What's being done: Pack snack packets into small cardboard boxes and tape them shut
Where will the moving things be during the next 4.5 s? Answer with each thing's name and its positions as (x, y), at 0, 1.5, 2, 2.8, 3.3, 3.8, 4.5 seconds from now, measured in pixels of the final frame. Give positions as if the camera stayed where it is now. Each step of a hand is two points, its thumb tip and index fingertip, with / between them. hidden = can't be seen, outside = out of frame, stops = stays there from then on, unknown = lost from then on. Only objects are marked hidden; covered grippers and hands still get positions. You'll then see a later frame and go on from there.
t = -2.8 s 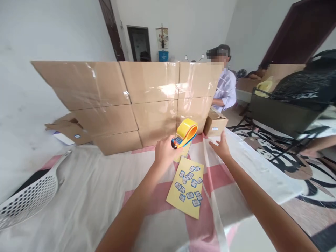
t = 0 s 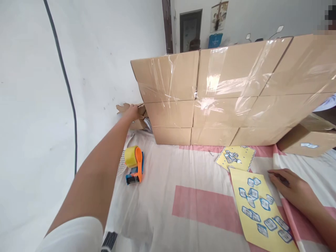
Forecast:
small cardboard box with notched flaps: (134, 116) (199, 165) (199, 165) (199, 165) (199, 165) (199, 165) (199, 169)
purple snack packet: hidden (136, 117) (135, 117) (149, 131) (194, 160) (191, 165) (191, 165)
left hand: (143, 108)/(139, 108) (140, 120)/(136, 117) (142, 122)/(133, 119) (146, 142)/(136, 127) (194, 165)/(188, 164) (167, 141)/(158, 130) (180, 184)/(179, 186)
right hand: (269, 177)/(268, 174) (273, 178)/(271, 175) (274, 177)/(271, 175) (276, 178)/(272, 177) (279, 178)/(274, 177) (279, 179)/(274, 177) (224, 134)/(211, 128)

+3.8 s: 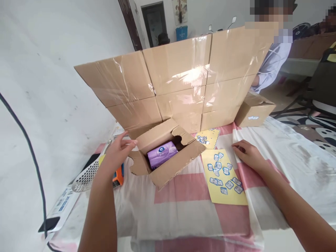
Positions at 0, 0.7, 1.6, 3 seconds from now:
small cardboard box with notched flaps: (164, 154) (169, 157) (172, 160) (173, 162)
left hand: (135, 140)/(127, 131) (153, 174)/(152, 177) (176, 168)/(169, 155) (120, 176)/(99, 175)
right hand: (235, 148)/(233, 148) (184, 121)/(177, 118) (182, 142)/(175, 140) (186, 146)/(181, 147)

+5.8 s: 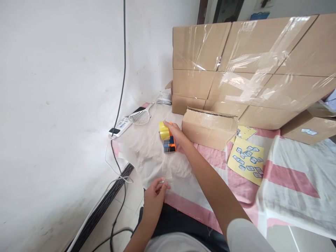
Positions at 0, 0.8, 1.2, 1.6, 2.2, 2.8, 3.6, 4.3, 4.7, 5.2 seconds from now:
orange and blue tape dispenser with yellow roll: hidden (167, 137) (170, 136) (170, 132) (171, 130) (171, 122) (172, 123) (166, 144) (163, 132) (159, 118)
strip of clear tape: hidden hidden hidden (164, 147) (168, 153) (168, 154) (162, 154) (159, 163) (168, 186) (150, 164)
left hand: (167, 181)/(165, 180) (146, 155)/(143, 155) (171, 137)/(164, 118) (165, 151)/(161, 152) (171, 157)/(166, 163) (169, 156)/(166, 156) (159, 163)/(159, 166) (158, 163)/(159, 167) (164, 191)/(166, 201) (148, 166)/(149, 175)

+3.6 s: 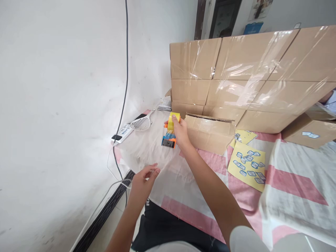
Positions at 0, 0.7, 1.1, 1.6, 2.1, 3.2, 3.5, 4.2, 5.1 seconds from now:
orange and blue tape dispenser with yellow roll: (171, 130) (166, 150) (163, 138) (160, 125) (159, 118) stops
strip of clear tape: (162, 160) (159, 169) (168, 192) (150, 170) (146, 161) (191, 154) (207, 129) (206, 113) (206, 115)
left hand: (159, 169)/(159, 172) (158, 169)/(160, 174) (164, 198)/(166, 208) (148, 172)/(149, 181) (144, 161)/(145, 172) (189, 158)/(187, 167) (204, 137)/(205, 139) (201, 119)/(195, 118) (204, 119)/(204, 130)
right hand: (173, 113)/(170, 120) (168, 130)/(163, 134) unknown

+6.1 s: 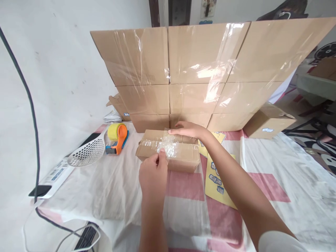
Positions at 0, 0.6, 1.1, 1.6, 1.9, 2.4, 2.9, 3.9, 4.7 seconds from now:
small cardboard box with notched flaps: (170, 150) (170, 152) (166, 154) (166, 157) (166, 159) (166, 158) (163, 152) stops
left hand: (163, 151)/(164, 170) (159, 158)/(160, 153) (177, 169)/(171, 155) (177, 173)/(172, 156) (178, 173)/(172, 157) (177, 177)/(169, 161) (175, 187)/(174, 173) (216, 190)/(216, 193) (210, 173)/(207, 177)
right hand: (168, 132)/(174, 130) (165, 135)/(171, 133) (163, 135)/(168, 135) unknown

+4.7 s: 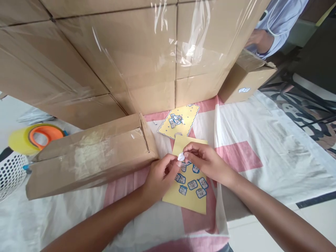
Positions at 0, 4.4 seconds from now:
small cardboard box with notched flaps: (94, 155) (247, 69)
left hand: (179, 162)/(178, 167) (145, 151)/(149, 147)
right hand: (183, 154)/(184, 158) (224, 94)/(250, 72)

